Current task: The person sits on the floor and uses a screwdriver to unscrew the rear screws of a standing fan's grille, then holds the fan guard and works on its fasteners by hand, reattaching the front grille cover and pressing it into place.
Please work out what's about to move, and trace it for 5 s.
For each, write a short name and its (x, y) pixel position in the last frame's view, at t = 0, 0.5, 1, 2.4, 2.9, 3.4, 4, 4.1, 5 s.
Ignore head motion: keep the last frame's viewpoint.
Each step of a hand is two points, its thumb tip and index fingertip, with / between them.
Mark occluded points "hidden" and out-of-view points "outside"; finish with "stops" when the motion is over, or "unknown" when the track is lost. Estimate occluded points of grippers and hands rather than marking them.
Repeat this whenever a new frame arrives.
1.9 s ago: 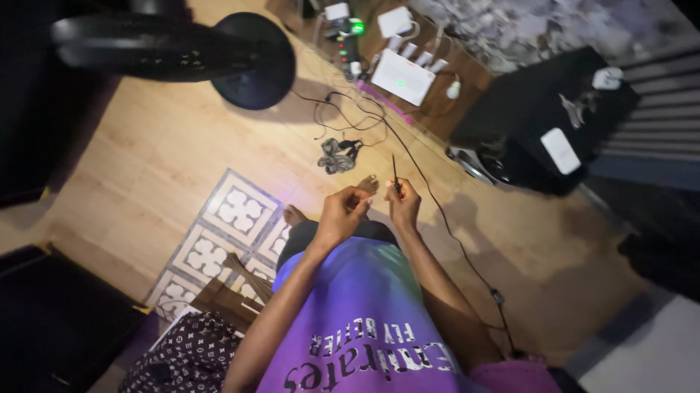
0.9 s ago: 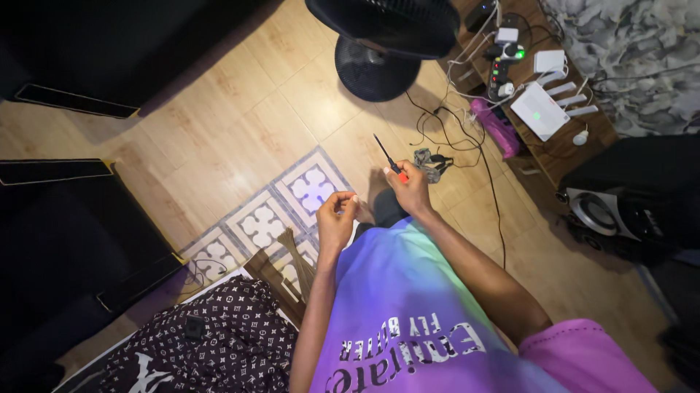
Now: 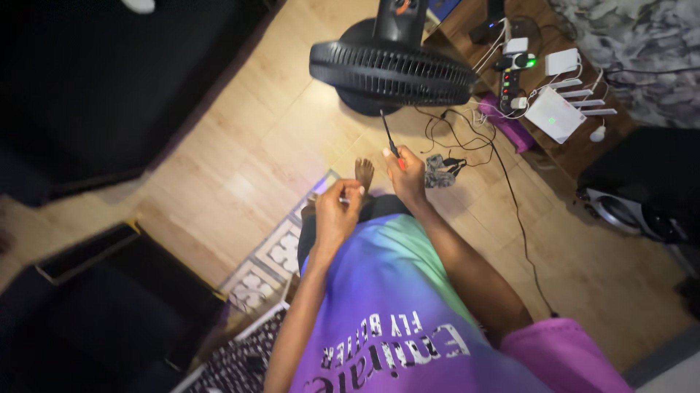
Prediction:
red and black screwdriver: (394, 150) (386, 191) (349, 246) (386, 164) (390, 125) (383, 112) (386, 101) stops
left hand: (359, 189)/(356, 186) (319, 190)/(319, 185) (296, 205)/(299, 202) (361, 167)/(360, 164) (373, 124)/(373, 119) (375, 87)/(376, 76) (381, 81)/(384, 79) stops
right hand: (386, 153)/(387, 161) (376, 186)/(373, 191) (343, 241)/(339, 246) (388, 170)/(387, 165) (391, 130)/(393, 126) (384, 111)/(385, 107) (384, 107)/(386, 101) stops

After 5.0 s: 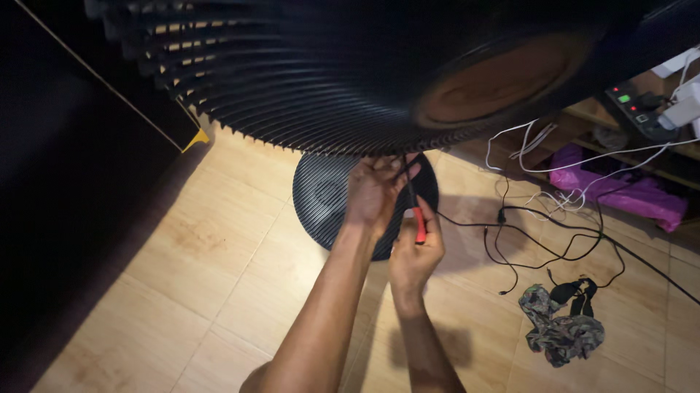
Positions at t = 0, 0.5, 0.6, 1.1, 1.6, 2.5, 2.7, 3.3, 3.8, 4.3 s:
red and black screwdriver: (413, 201) (415, 199) (414, 198) (417, 204) (439, 212) (434, 191) (435, 188) stops
left hand: (396, 159)/(398, 141) (398, 163)/(393, 160) (398, 164)/(394, 158) (404, 166)/(399, 152) (414, 169)/(412, 152) (419, 169)/(410, 156) (419, 168)/(415, 156) (417, 167)/(411, 163) (414, 164)/(410, 157) (417, 162)/(422, 140)
right hand: (408, 215)/(413, 200) (408, 211)/(414, 197) (408, 211)/(413, 197) (412, 218)/(416, 203) (433, 227)/(440, 211) (429, 210)/(440, 188) (430, 208)/(439, 185) (431, 206)/(443, 188) (428, 199)/(449, 177) (441, 192)/(437, 181)

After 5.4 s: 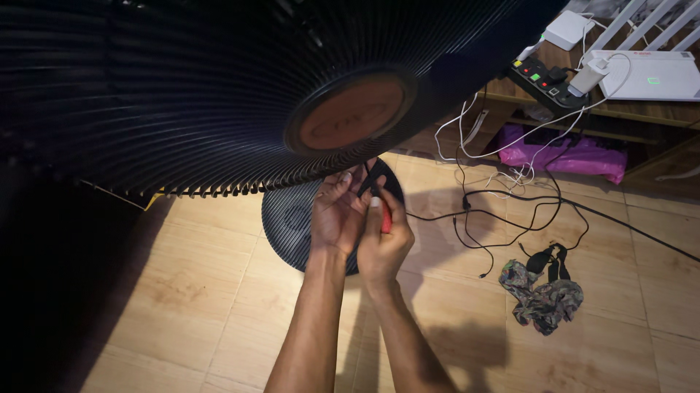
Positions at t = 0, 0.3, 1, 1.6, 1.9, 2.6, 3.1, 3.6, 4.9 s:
left hand: (348, 178)/(351, 163) (347, 179)/(350, 169) (346, 177)/(348, 165) (346, 177)/(349, 169) (346, 177)/(349, 168) (346, 179)/(348, 170) (346, 178)/(349, 170) (347, 179)/(348, 178) (346, 179)/(347, 178)

